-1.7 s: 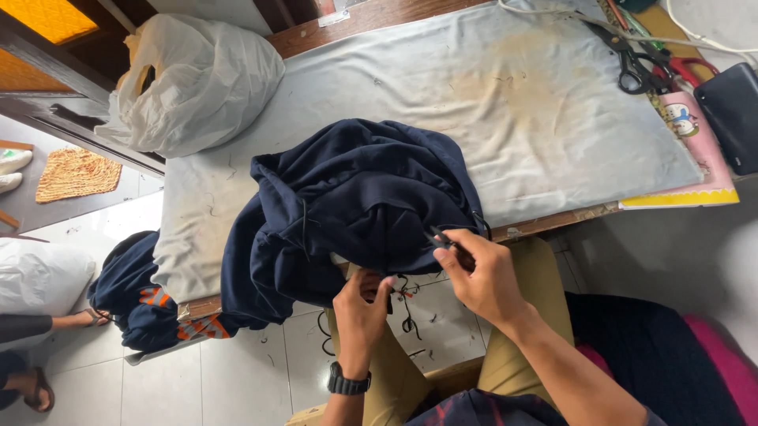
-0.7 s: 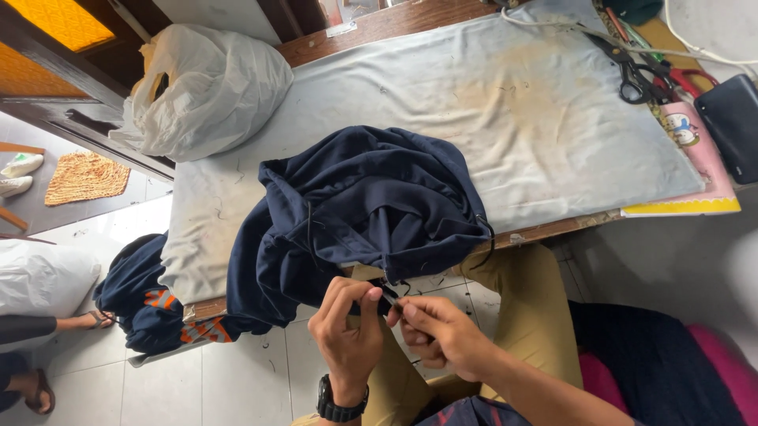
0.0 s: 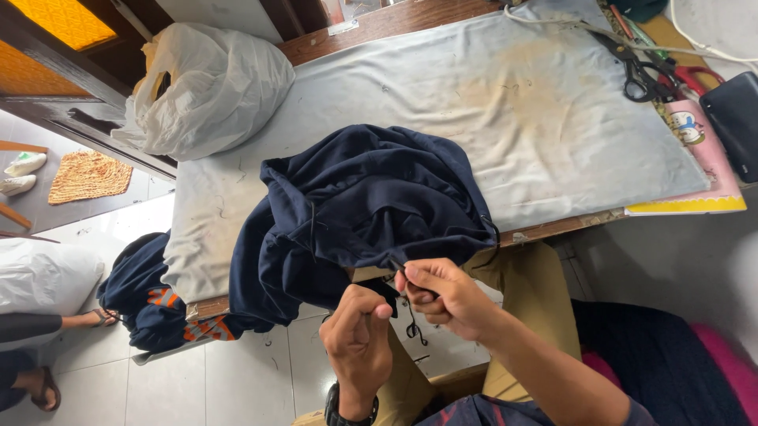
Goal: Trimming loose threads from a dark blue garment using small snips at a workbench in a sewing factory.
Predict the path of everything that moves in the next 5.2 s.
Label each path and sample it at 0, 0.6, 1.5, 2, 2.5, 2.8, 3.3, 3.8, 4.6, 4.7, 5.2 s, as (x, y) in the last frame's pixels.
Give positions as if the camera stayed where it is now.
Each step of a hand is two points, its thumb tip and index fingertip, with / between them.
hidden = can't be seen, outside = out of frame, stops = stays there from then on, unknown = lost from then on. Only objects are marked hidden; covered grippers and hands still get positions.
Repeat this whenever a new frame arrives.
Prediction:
small black thread snips: (405, 273) (450, 248) (449, 268) (408, 260) (462, 233) (458, 249) (481, 196) (465, 176) (413, 211) stops
left hand: (383, 303)/(385, 320) (423, 278)/(406, 251) (398, 258)/(397, 267) (392, 263)/(392, 274) (414, 280)/(399, 258) (390, 250)/(387, 281) (398, 263)/(394, 220) (391, 201)/(389, 204) (386, 197)/(380, 209) stops
right hand: (407, 269)/(402, 293) (446, 252)/(440, 254) (433, 267)/(432, 256) (412, 268)/(413, 256) (451, 239)/(455, 225) (438, 261)/(444, 237) (450, 193)/(458, 204) (445, 174)/(448, 179) (408, 217)/(410, 202) (406, 217)/(410, 202) (401, 214)/(409, 207)

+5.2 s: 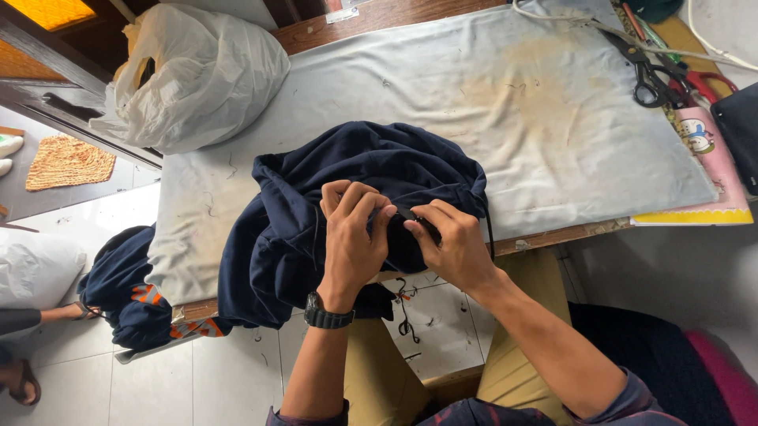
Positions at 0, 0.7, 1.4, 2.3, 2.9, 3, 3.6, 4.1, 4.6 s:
small black thread snips: (416, 219) (411, 225) (440, 210) (461, 230) (461, 204) (463, 204) (477, 206) (409, 243) (458, 243)
left hand: (395, 204)/(389, 216) (389, 203)/(384, 216) (384, 219)/(382, 243) (390, 210)/(389, 210) (439, 246)/(435, 226) (436, 236)/(432, 232) (414, 336)/(449, 296) (373, 239)/(378, 229) (404, 247)/(401, 227)
right hand: (405, 220)/(413, 212) (405, 231)/(413, 220) (423, 208)/(427, 201) (444, 236)/(451, 218) (452, 214)/(449, 191) (452, 214)/(451, 190) (458, 214)/(463, 201) (391, 239)/(391, 233) (426, 249)/(429, 253)

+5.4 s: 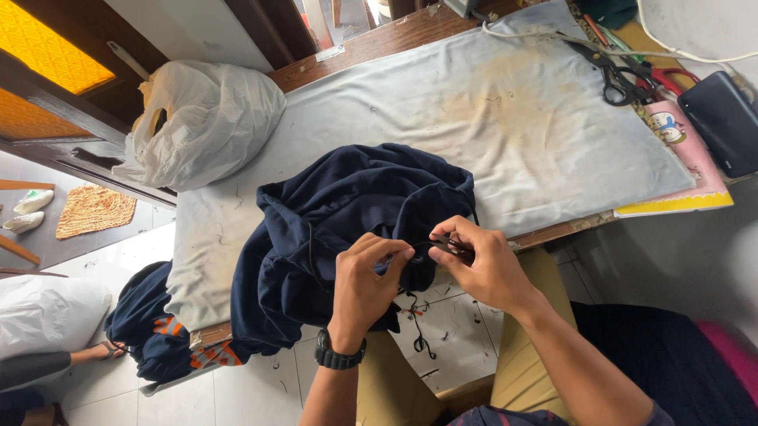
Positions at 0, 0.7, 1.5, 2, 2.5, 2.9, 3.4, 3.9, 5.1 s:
small black thread snips: (450, 247) (420, 258) (419, 260) (417, 264) (415, 267) (411, 265) (425, 261) (436, 272) (541, 225)
left hand: (412, 250)/(413, 253) (393, 243)/(396, 252) (398, 248)/(400, 259) (397, 249)/(399, 262) (395, 252)/(395, 266) (386, 251)/(388, 266) (394, 258)/(394, 270) (370, 287)/(372, 256) (401, 280)/(376, 221)
right hand: (432, 249)/(432, 242) (410, 264)/(408, 251) (407, 269)/(406, 257) (402, 272)/(403, 260) (399, 272)/(398, 270) (397, 270)/(393, 276) (394, 263)/(393, 272) (409, 287)/(420, 268) (527, 228)/(527, 213)

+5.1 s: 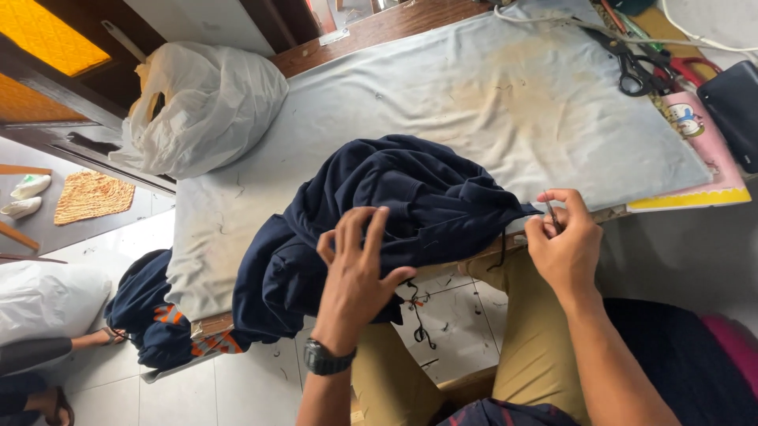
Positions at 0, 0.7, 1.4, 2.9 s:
small black thread snips: (553, 219) (488, 251) (455, 265) hidden
left hand: (408, 273)/(384, 212) (404, 239)/(401, 247) (392, 275)/(396, 280) (414, 298)/(425, 301)
right hand: (539, 221)/(539, 206) (472, 252)/(476, 246) (447, 266)/(444, 288) (417, 269)/(424, 291)

